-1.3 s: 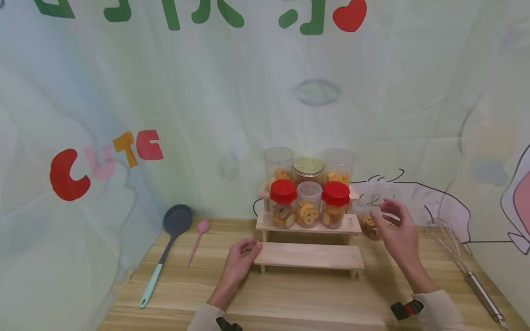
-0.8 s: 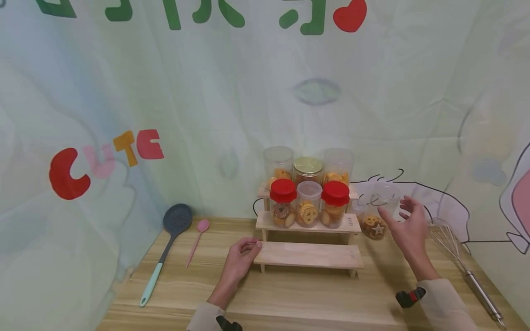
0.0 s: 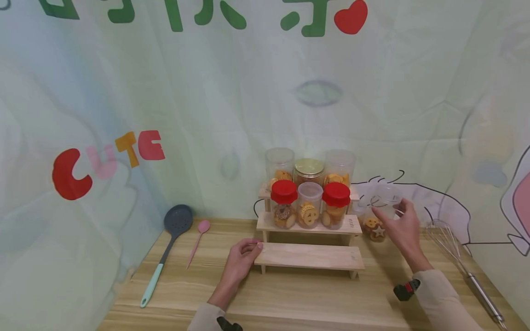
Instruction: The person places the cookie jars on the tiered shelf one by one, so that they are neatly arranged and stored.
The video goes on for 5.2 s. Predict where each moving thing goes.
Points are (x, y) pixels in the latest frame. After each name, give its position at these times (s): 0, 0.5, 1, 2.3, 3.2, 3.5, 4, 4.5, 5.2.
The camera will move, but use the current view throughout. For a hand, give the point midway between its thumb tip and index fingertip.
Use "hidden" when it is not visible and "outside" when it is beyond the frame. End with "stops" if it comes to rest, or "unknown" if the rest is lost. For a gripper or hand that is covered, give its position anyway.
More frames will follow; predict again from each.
tall clear jar with smiley and star cookies: (378, 215) (384, 220) (383, 227) (300, 232) stops
small clear cookie jar: hidden hidden (358, 214) (358, 214) (358, 214) (358, 214) (358, 214) (359, 215) (365, 223)
right hand: (375, 202) (380, 207) (377, 211) (291, 220) (301, 226) (341, 220) (358, 207) (348, 201) (355, 206)

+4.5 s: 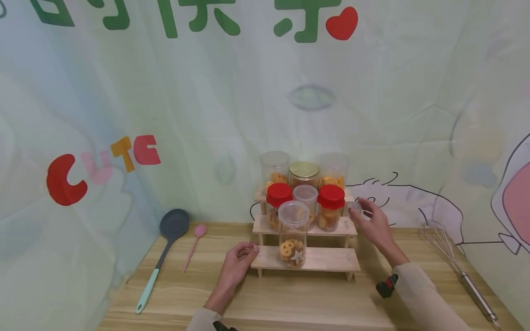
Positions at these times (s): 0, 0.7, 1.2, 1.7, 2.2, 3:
small clear cookie jar: (354, 216) (360, 224) (374, 240) (362, 249) (329, 247) (321, 242)
right hand: (343, 203) (350, 208) (367, 224) (352, 231) (320, 232) (312, 227)

